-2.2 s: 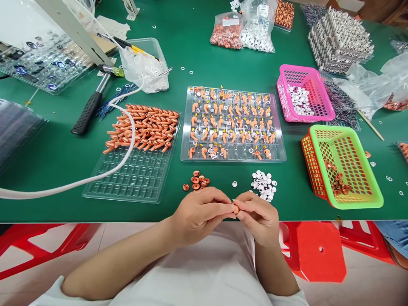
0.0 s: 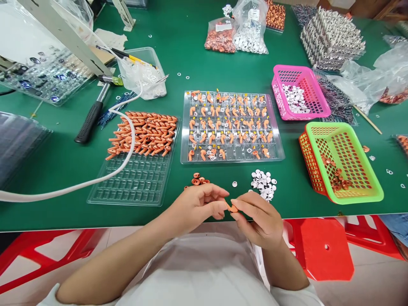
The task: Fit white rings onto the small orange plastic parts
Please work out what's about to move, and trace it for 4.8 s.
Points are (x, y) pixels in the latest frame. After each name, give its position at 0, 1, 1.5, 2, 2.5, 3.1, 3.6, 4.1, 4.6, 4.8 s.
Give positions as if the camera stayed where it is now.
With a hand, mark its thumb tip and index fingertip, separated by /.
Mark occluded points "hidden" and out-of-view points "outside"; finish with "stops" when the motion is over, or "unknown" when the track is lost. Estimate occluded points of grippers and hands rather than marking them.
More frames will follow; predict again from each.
copper-orange earbud shell: (233, 208) (229, 204) (223, 199) (230, 206) (233, 212) (231, 212) (231, 209) (230, 208) (229, 205) (228, 204)
left hand: (228, 205)/(231, 199) (233, 205)/(230, 210) (233, 208)/(229, 204) (229, 206)/(233, 207) (230, 217)/(239, 214) (225, 217)/(242, 214) (230, 218)/(234, 213) (232, 211)/(228, 207) (230, 206)/(223, 206) (229, 205)/(221, 205)
right hand: (237, 212)/(232, 202) (237, 210)/(227, 204) (236, 210)/(227, 199) (234, 211)/(230, 201) (235, 215)/(233, 205) (234, 216)/(229, 208) (235, 214)/(229, 205) (233, 214)/(227, 202) (227, 212)/(225, 199) (226, 212)/(223, 195)

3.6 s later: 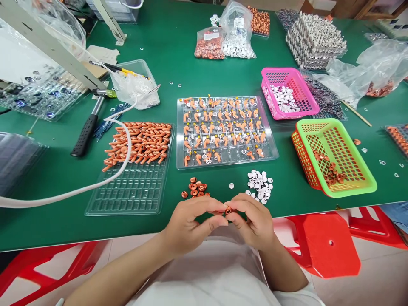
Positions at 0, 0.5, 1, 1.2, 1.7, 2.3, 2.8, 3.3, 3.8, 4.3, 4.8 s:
copper-orange earbud shell: (226, 211) (226, 209) (224, 207) (224, 206) (224, 205) (224, 210) (223, 211) (218, 210) (218, 199) (221, 199) (223, 199)
left hand: (226, 219)/(229, 214) (228, 212)/(224, 209) (225, 208)/(219, 209) (224, 206)/(217, 207) (229, 217)/(222, 201) (234, 225)/(233, 201) (232, 224)/(231, 201) (228, 223)/(227, 200) (226, 211)/(223, 192) (226, 212)/(225, 188) (222, 196)/(219, 198)
right hand: (231, 215)/(224, 207) (229, 216)/(222, 204) (223, 213)/(219, 201) (222, 213)/(218, 197) (228, 210)/(222, 198) (229, 215)/(220, 204) (228, 216)/(219, 205) (225, 216)/(213, 204) (222, 204)/(214, 194) (226, 204)/(219, 195) (223, 204)/(221, 198)

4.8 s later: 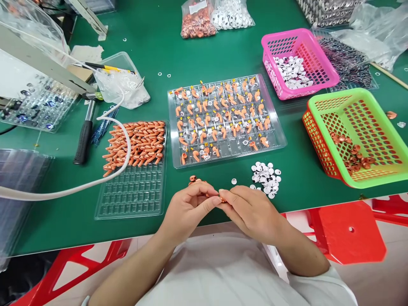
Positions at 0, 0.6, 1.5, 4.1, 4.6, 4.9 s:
copper-orange earbud shell: (222, 200) (219, 203) (219, 211) (104, 172) (108, 173) (109, 170)
left hand: (221, 197)/(218, 198) (220, 198)/(220, 203) (236, 227)/(232, 204) (104, 179)/(110, 177) (107, 176)/(113, 174) (111, 173)/(113, 173)
right hand: (222, 205)/(220, 198) (218, 210)/(215, 197) (230, 220)/(219, 212) unknown

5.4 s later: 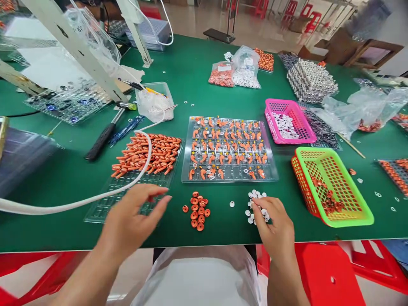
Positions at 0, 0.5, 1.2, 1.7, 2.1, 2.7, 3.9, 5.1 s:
orange plastic part with yellow tab: (221, 173) (223, 173) (228, 217) (228, 221) (232, 220) (234, 219) (230, 223) (242, 229)
thin white ring: hidden hidden hidden hidden hidden (232, 217) (226, 222) (231, 232)
left hand: (166, 195)/(165, 189) (208, 199)/(211, 197) (227, 216)/(230, 213) (219, 218)/(226, 218) (224, 223)/(233, 221) (228, 220)/(235, 216) (219, 225)/(220, 230) (233, 231)/(228, 231)
right hand: (254, 206)/(250, 201) (222, 173)/(222, 174) (235, 221)/(229, 220) (235, 226)/(230, 224) (226, 229)/(226, 219) (239, 217)/(236, 219) (232, 224)/(227, 225) (237, 229)/(232, 228)

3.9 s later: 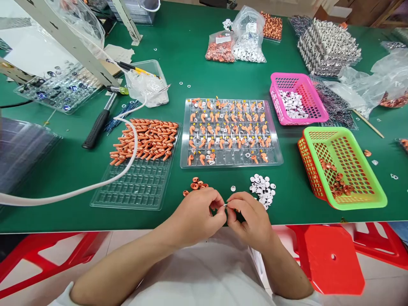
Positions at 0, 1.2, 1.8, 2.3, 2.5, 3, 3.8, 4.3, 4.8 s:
orange plastic part with yellow tab: (229, 207) (241, 213) (240, 213) (239, 214) (240, 209) (241, 213) (269, 215) (246, 217) (240, 207)
small white round cap: (233, 189) (233, 189) (233, 189) (233, 189) (233, 189) (233, 189) (232, 195) (231, 200) (220, 201)
thin white ring: (226, 206) (230, 215) (228, 218) (227, 218) (223, 211) (223, 185) (222, 158) stops
left hand: (219, 209)/(220, 214) (232, 215)/(227, 215) (231, 214)/(223, 217) (223, 212)/(220, 220) (217, 206)/(215, 213) (216, 156)/(218, 161) (233, 185)/(232, 190) (233, 194)/(236, 192) (221, 204)/(224, 202)
right hand: (232, 208)/(227, 209) (236, 212)/(231, 212) (234, 215)/(231, 217) (232, 217)/(230, 218) (236, 211)/(233, 214) (236, 213)/(234, 216) (260, 213)/(258, 217) (240, 217)/(237, 219) (234, 208)/(232, 213)

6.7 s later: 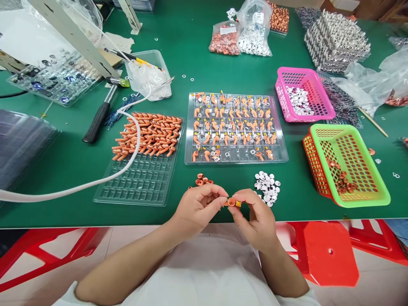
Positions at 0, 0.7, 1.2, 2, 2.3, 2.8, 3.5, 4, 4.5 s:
orange plastic part with yellow tab: (234, 202) (237, 201) (233, 207) (240, 203) (244, 204) (244, 204) (233, 208) (233, 207) (238, 202)
small white round cap: (226, 203) (230, 202) (228, 207) (236, 203) (242, 202) (242, 202) (230, 208) (230, 205) (235, 201)
copper-orange round cap: hidden hidden hidden hidden (212, 193) (221, 192) (226, 192) (227, 195) (227, 198)
left hand: (227, 199)/(228, 200) (227, 202)/(232, 202) (227, 210)/(219, 206) (204, 183)/(206, 182) (213, 192)/(215, 192) (220, 191)/(221, 194) (229, 191)/(228, 192) (226, 199)/(235, 196) (227, 201)/(231, 196)
right hand: (233, 208)/(233, 201) (232, 207)/(232, 199) (230, 212)/(226, 207) (240, 205)/(236, 205) (245, 204)/(241, 206) (245, 206)/(241, 207) (236, 211)/(228, 209) (235, 209)/(230, 207) (238, 202)/(237, 204)

